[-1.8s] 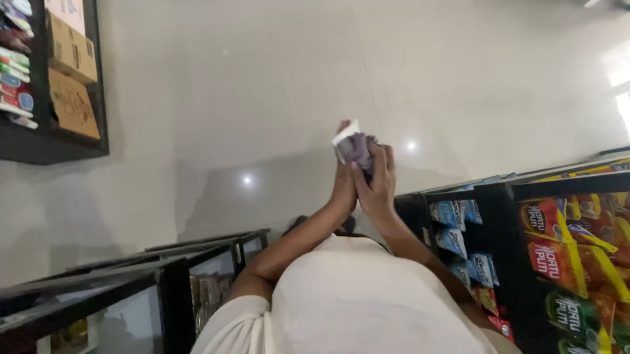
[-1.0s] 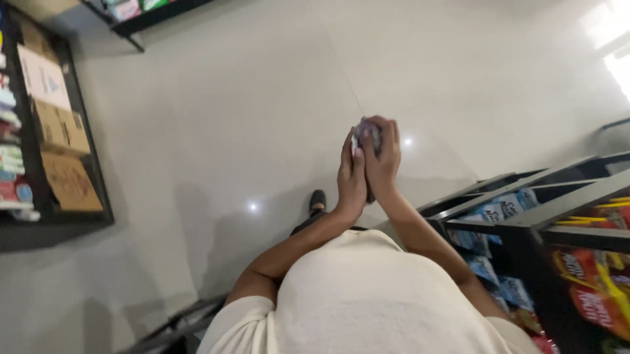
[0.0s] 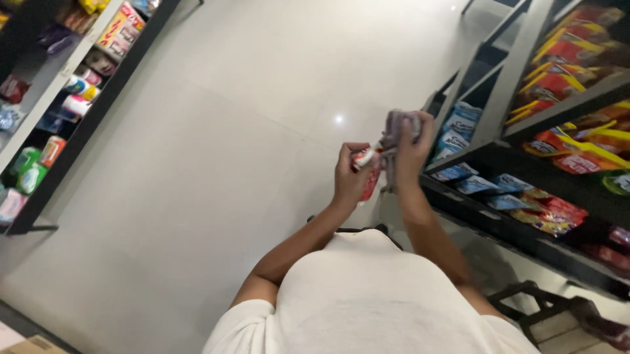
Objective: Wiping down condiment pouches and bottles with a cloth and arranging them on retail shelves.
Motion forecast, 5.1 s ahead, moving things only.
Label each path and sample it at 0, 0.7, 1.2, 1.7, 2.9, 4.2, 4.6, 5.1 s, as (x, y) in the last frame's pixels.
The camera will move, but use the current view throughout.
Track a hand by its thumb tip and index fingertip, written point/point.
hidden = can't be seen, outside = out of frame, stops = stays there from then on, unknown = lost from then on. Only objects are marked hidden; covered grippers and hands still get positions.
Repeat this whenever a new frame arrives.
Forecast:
purple-grey cloth: (396, 138) (381, 137) (380, 133) (356, 157) (317, 130) (340, 147) (333, 136) (311, 154)
red and white soy sauce pouch: (367, 170) (365, 151) (350, 140) (334, 120) (319, 156) (320, 151) (301, 144) (308, 144)
left hand: (380, 157)/(367, 146) (373, 144)/(370, 126) (347, 117)/(347, 108) (321, 86)/(308, 77) (309, 125)/(329, 126) (297, 133)/(299, 133) (290, 127)/(285, 126) (296, 139)/(302, 144)
right hand: (406, 120)/(410, 117) (377, 142)/(384, 128) (385, 139)/(391, 110) (333, 138)/(340, 121) (311, 138)/(317, 123) (326, 150)/(334, 134) (317, 145)/(333, 135) (304, 165)/(316, 165)

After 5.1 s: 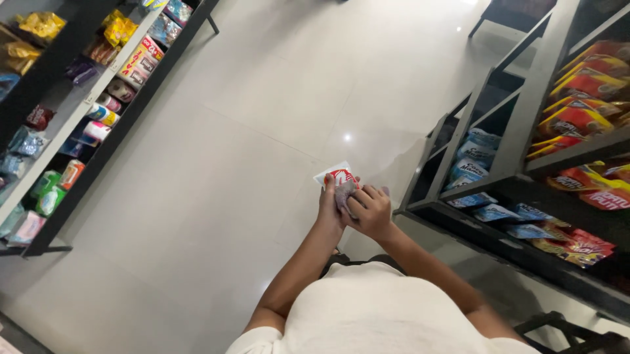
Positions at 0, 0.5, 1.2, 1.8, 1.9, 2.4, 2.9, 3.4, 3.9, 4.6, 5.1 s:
purple-grey cloth: (345, 195) (425, 221) (528, 232) (573, 283) (624, 293) outside outside outside outside outside outside
red and white soy sauce pouch: (337, 178) (385, 210) (518, 285) (613, 339) outside outside outside outside outside outside outside
left hand: (325, 174)/(330, 177) (378, 192)/(368, 189) (527, 281)/(512, 258) outside outside outside outside outside outside outside outside
right hand: (339, 207)/(351, 205) (427, 206)/(425, 206) (548, 230)/(538, 216) (580, 289)/(580, 274) (625, 305)/outside outside outside outside outside outside outside

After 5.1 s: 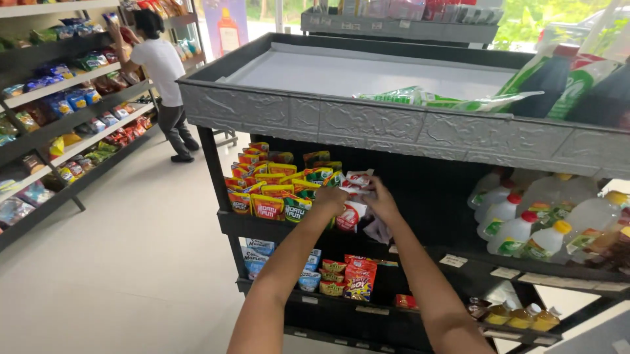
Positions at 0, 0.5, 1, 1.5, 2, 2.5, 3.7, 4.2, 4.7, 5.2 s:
purple-grey cloth: (377, 228) (366, 253) (359, 268) outside outside outside outside (421, 325) (367, 336) (328, 339)
red and white soy sauce pouch: (349, 213) (349, 214) (358, 220) (373, 221) stops
red and white soy sauce pouch: outside outside outside outside outside outside outside outside outside (314, 331)
left hand: (339, 208)/(342, 204) (337, 215)/(340, 213) (346, 211)/(343, 211) outside outside outside outside (411, 325)/(418, 350) (350, 323)/(364, 338) (300, 308)/(314, 312)
right hand: (362, 198)/(364, 179) (351, 244)/(344, 239) (357, 246)/(361, 234) (432, 353)/outside outside outside outside (418, 339)/(423, 320) (360, 330)/(365, 320) (331, 349)/(339, 345)

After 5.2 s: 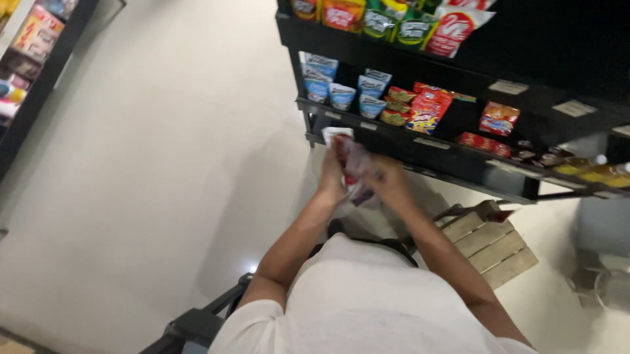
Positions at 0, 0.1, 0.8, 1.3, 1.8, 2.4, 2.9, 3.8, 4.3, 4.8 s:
purple-grey cloth: (358, 167) (359, 143) (352, 139) (373, 133) (342, 158) (339, 167) (341, 126) (382, 144) (360, 157) (356, 155)
red and white soy sauce pouch: (342, 152) (357, 177) (330, 127) (323, 143) (313, 149) (282, 162) (327, 135) (353, 135) (339, 148) (368, 176)
left hand: (334, 136)/(347, 141) (351, 141)/(364, 147) (336, 134)/(318, 128) (306, 158)/(311, 145) (318, 153)/(326, 149) (286, 172)/(274, 165) (342, 154)/(333, 139) (340, 154)/(333, 141) (340, 169)/(324, 147) (383, 186)/(371, 161)
right hand: (360, 176)/(368, 174) (357, 149)/(363, 138) (351, 147)/(354, 130) (377, 124)/(381, 107) (341, 167)/(356, 161) (341, 178)/(339, 165) (346, 145)/(340, 118) (356, 158)/(364, 115) (341, 168)/(336, 143) (363, 162)/(354, 161)

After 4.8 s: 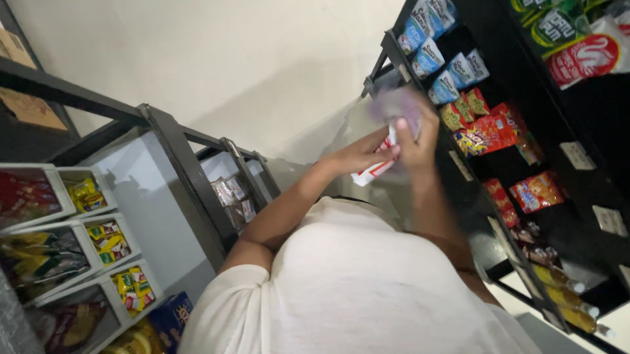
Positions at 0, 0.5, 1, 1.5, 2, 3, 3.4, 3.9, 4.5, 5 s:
purple-grey cloth: (396, 108) (471, 125) (471, 126) (456, 135) (465, 141) (533, 180) (579, 167) (567, 138) (555, 132) (554, 134)
red and white soy sauce pouch: (379, 157) (416, 166) (417, 156) (411, 153) (411, 127) (549, 134) (597, 131) (577, 106) (569, 98) (573, 99)
left hand: (391, 160)/(400, 133) (432, 171)/(442, 140) (422, 154)/(436, 146) (411, 155)/(413, 135) (420, 108)/(416, 133) (517, 132)/(534, 124) (596, 38)/(602, 33) outside/(628, 26) outside outside
right hand: (397, 117)/(388, 115) (465, 111)/(471, 114) (462, 118)/(453, 118) (429, 133)/(445, 127) (458, 134)/(487, 107) (578, 150)/(588, 154) (607, 141)/outside (600, 108)/(620, 110) (583, 94)/(620, 95) (600, 101)/(624, 103)

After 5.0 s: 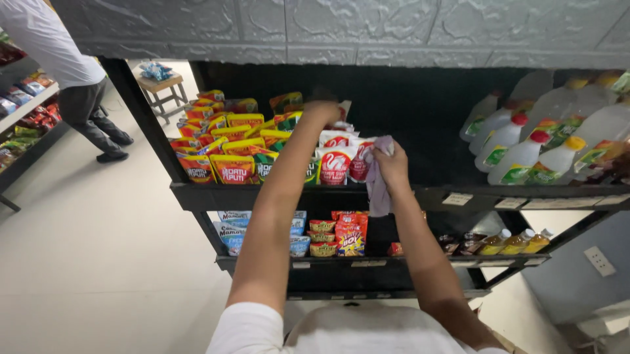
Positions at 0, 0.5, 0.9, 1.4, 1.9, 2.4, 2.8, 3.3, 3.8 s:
purple-grey cloth: (379, 179) (377, 180) (381, 172) (383, 178) (382, 189) (386, 198) (368, 204) (402, 230) (423, 321)
red and white soy sauce pouch: (335, 165) (335, 165) (335, 165) (335, 165) (335, 165) (347, 170) (357, 163) (352, 167) (352, 167)
red and white soy sauce pouch: (361, 160) (361, 160) (364, 153) (365, 161) (369, 170) (373, 185) (348, 186) stops
red and white soy sauce pouch: (337, 142) (337, 142) (337, 142) (346, 133) (352, 146) (360, 147) (360, 147) (360, 147) hidden
red and white soy sauce pouch: (342, 111) (347, 111) (352, 100) (359, 114) (359, 114) (359, 114) (359, 114) hidden hidden
left hand: (336, 116)/(332, 115) (338, 116)/(337, 111) (338, 110)/(336, 109) (327, 124)/(326, 119) (342, 160)/(337, 155) (336, 154)/(335, 154) (347, 157)/(347, 155) (386, 247)/(381, 222) (408, 315)/(406, 300)
right hand: (371, 150)/(379, 141) (369, 149)/(376, 142) (371, 144)/(380, 134) (373, 151)/(381, 143) (381, 161)/(386, 156) (380, 172)/(389, 171) (360, 184)/(366, 177) (416, 214)/(426, 214) (432, 311)/(460, 312)

